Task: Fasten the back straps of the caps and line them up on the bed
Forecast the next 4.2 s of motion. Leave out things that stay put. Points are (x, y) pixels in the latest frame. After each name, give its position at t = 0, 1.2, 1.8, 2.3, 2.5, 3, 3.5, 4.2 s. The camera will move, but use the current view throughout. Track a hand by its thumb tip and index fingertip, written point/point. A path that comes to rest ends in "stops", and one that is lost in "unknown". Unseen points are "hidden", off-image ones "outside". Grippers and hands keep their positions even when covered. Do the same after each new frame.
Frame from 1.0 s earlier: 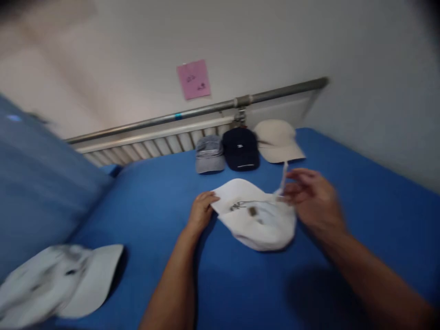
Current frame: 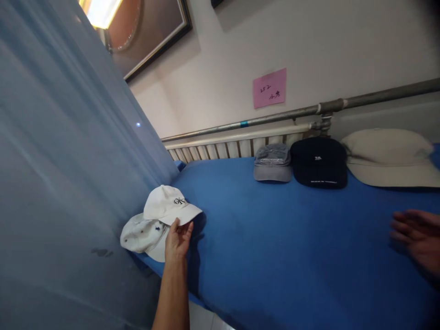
white CK cap: (170, 205) (202, 209) stops
grey cap: (272, 162) (277, 177) (318, 199) (315, 228) (321, 225) (328, 219) stops
left hand: (180, 220)/(180, 218) (261, 194)/(261, 190) (284, 210)/(280, 201) (276, 209)/(285, 204) (300, 237)/(309, 228) (313, 241)/(313, 240) (308, 238)/(314, 242) (309, 243)/(313, 246)

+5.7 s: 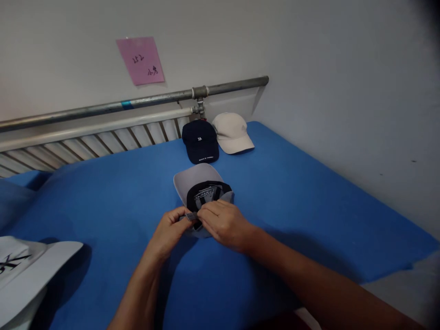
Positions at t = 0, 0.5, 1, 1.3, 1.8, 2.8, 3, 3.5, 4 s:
left hand: (196, 216)/(194, 223) (195, 216)/(194, 222) (197, 215)/(196, 224) (198, 221)/(197, 228) (198, 226)/(198, 233) (196, 222)/(196, 227) (198, 225)/(196, 230) (198, 223)/(197, 228) (191, 219)/(192, 221)
right hand: (202, 216)/(202, 222) (207, 206)/(206, 212) (203, 216)/(197, 216) (203, 217)/(199, 220) (205, 223)/(204, 227) (205, 219)/(204, 223) (206, 224)/(206, 225) (206, 224)/(205, 223) (212, 213)/(203, 207)

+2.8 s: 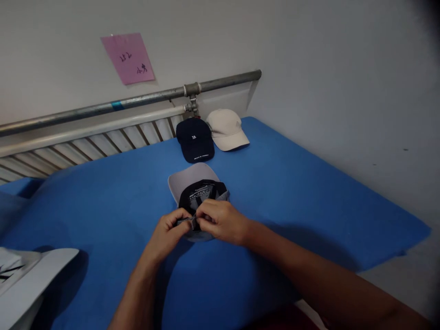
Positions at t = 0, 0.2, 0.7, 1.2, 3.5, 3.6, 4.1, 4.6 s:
grey cap: (199, 193) (199, 194) (198, 195) (198, 197) outside outside (16, 251) (16, 251)
left hand: (191, 222)/(191, 227) (193, 225)/(192, 230) (193, 223)/(193, 228) (186, 220)/(187, 222) outside outside (154, 204)/(153, 202) (192, 156)/(193, 155)
right hand: (200, 219)/(200, 223) (202, 223)/(201, 225) (201, 224)/(201, 223) (207, 213)/(197, 207) unknown

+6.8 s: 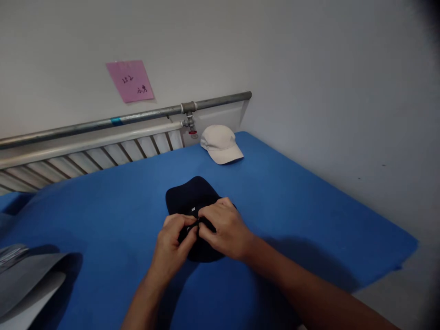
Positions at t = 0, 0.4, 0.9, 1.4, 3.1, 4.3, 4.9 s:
navy cap: (198, 213) (198, 219) (198, 215) (197, 221) (17, 257) stops
beige cap: (221, 144) (221, 144) (221, 144) (221, 144) (221, 144) (206, 146) (189, 211)
left hand: (194, 227)/(197, 225) (190, 230)/(195, 222) (190, 230)/(196, 225) (194, 235)/(199, 229) (72, 244)/(73, 247) (181, 201)/(180, 198) (174, 216)/(167, 216)
right hand: (203, 221)/(201, 221) (212, 211)/(206, 213) (202, 227)/(202, 230) (212, 225)/(202, 222) (241, 179)/(244, 176) (228, 165)/(231, 165) (213, 188)/(211, 179)

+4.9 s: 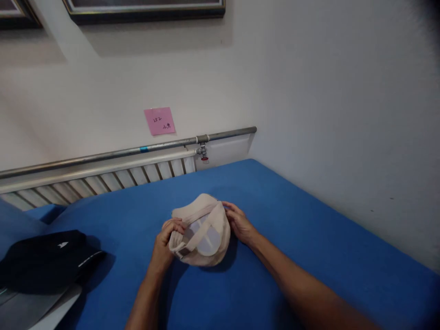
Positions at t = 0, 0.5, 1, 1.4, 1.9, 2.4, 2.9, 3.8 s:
beige cap: (200, 231) (204, 222) (198, 223) (200, 223) (199, 225) (198, 227) (197, 228) (198, 232)
left hand: (188, 234)/(181, 234) (192, 243)/(195, 232) (200, 238)/(204, 234) (205, 243)/(210, 246) (200, 256)/(204, 261) (198, 248)/(203, 251) (199, 246)/(201, 257) (190, 245)/(197, 246)
right hand: (222, 211)/(221, 203) (216, 225)/(203, 220) (209, 234)/(204, 230) (210, 235)/(206, 236) (213, 242)/(208, 243) (206, 243)/(200, 245) (208, 240)/(208, 242) (229, 218)/(226, 215)

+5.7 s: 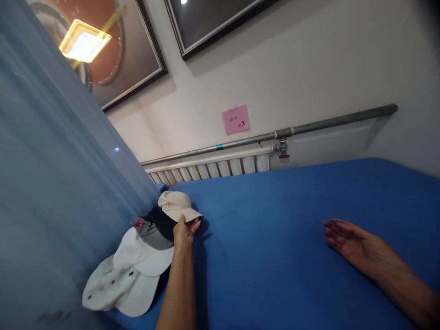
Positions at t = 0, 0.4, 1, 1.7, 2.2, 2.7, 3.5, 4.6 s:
beige cap: (178, 206) (178, 206) (178, 206) (178, 206) (178, 206) (178, 206) (190, 195) (287, 234)
left hand: (184, 214)/(188, 214) (240, 216)/(240, 217) (265, 220)/(262, 218) (249, 213)/(250, 222) (224, 202)/(237, 219) (224, 201)/(234, 218) (202, 213)/(200, 213) (275, 240)/(274, 224)

